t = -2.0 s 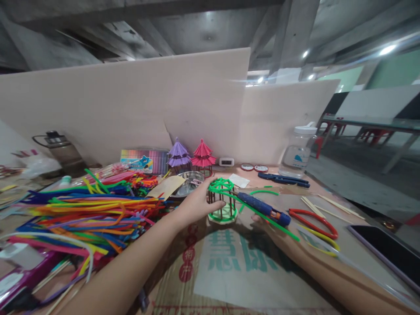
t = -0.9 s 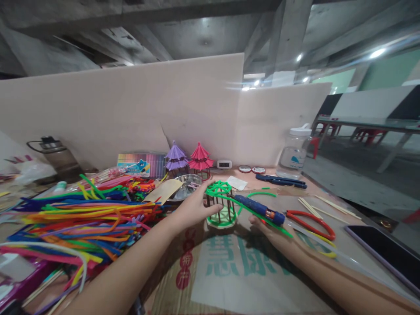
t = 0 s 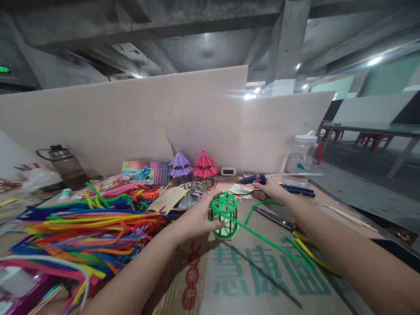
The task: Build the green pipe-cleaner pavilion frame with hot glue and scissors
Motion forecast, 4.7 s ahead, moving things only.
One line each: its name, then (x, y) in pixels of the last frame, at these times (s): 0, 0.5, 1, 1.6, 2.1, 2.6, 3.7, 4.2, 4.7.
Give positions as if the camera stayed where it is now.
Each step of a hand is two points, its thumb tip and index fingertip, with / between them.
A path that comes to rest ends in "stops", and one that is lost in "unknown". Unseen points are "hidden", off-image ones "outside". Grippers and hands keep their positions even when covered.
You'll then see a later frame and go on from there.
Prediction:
green pipe-cleaner pavilion frame: (224, 214) (225, 215) (227, 215) (228, 214) (228, 214) (228, 216) (232, 216) stops
left hand: (223, 226)/(226, 192) (224, 226)/(227, 192) (228, 224)/(228, 191) (228, 224)/(229, 191) (227, 225)/(230, 192) (225, 226)/(231, 194) (234, 216)/(234, 210) (237, 217)/(234, 217) (228, 208)/(225, 205)
right hand: (253, 183)/(255, 187) (267, 198)/(266, 195) (245, 229)/(249, 220) (248, 214)/(245, 218) (245, 212)/(245, 213) (243, 210)/(234, 205) (243, 213)/(236, 211) stops

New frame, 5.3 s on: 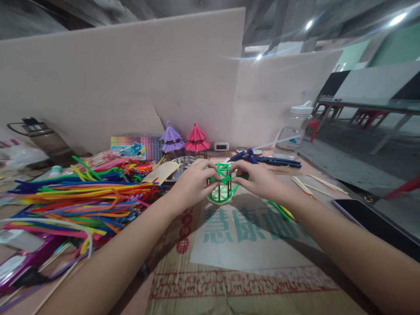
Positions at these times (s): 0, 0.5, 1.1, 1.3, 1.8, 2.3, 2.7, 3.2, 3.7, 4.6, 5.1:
green pipe-cleaner pavilion frame: (220, 183) (219, 183) (221, 180) (222, 180) (222, 178) (224, 177) (227, 176) (225, 177) stops
smartphone in purple case: (373, 224) (373, 224) (383, 231) (379, 229) (316, 204) (316, 213) (313, 212) (312, 214) (319, 211) (371, 216) (385, 226)
left hand: (221, 183)/(219, 182) (219, 182)/(220, 181) (220, 178)/(218, 178) (220, 179)/(219, 177) (221, 179)/(219, 177) (222, 178)/(219, 177) (223, 178)/(220, 177) (223, 178)/(220, 177) (221, 177)/(219, 176) (221, 178)/(219, 176) (222, 180)/(223, 173)
right hand: (233, 180)/(229, 174) (231, 178)/(224, 175) (355, 215)/(354, 201) (362, 226)/(364, 214) (307, 208)/(314, 200) (337, 200)/(336, 221) (338, 204)/(335, 182) (310, 238)/(322, 196) (325, 228)/(316, 188) (367, 227)/(388, 201) (234, 179)/(227, 172)

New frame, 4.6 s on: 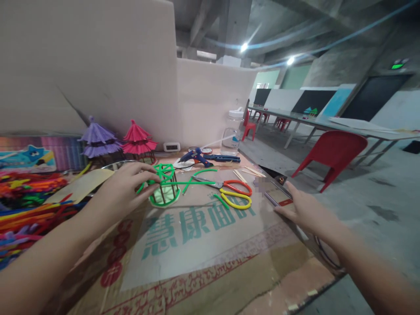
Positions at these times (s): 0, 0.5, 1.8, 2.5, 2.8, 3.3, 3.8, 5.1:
green pipe-cleaner pavilion frame: (164, 186) (163, 185) (159, 187) (162, 185) (162, 190) (159, 192) (163, 192) (162, 192)
left hand: (160, 186)/(160, 184) (161, 187)/(164, 180) (156, 188)/(160, 186) (158, 186)/(153, 181) (158, 188)/(154, 184) (143, 177)/(148, 176) (157, 192)/(154, 189) (156, 191)/(154, 191)
right hand: (277, 203)/(286, 183) (172, 185)/(165, 178) (170, 189)/(164, 176) (165, 185)/(163, 175) (168, 186)/(164, 183) (170, 189)/(165, 184) stops

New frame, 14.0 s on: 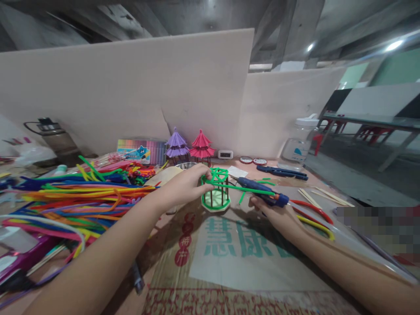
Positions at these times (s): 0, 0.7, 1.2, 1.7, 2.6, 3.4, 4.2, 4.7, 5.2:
green pipe-cleaner pavilion frame: (217, 189) (217, 190) (217, 191) (218, 189) (220, 189) (225, 190) (227, 193) stops
blue hot glue gun: (263, 191) (247, 161) (248, 164) stops
left hand: (215, 187)/(211, 182) (212, 191)/(210, 187) (213, 191)/(211, 187) (213, 190)/(212, 187) (215, 189)/(214, 187) (220, 192)/(219, 186) (217, 194)/(223, 186) (220, 193)/(222, 188) (222, 189)/(221, 189)
right hand: (251, 195)/(253, 202) (245, 165)/(248, 167) (255, 175)/(256, 173) (265, 176)/(263, 172) (240, 194)/(232, 189) (240, 193)/(237, 194) (241, 192)/(233, 187) stops

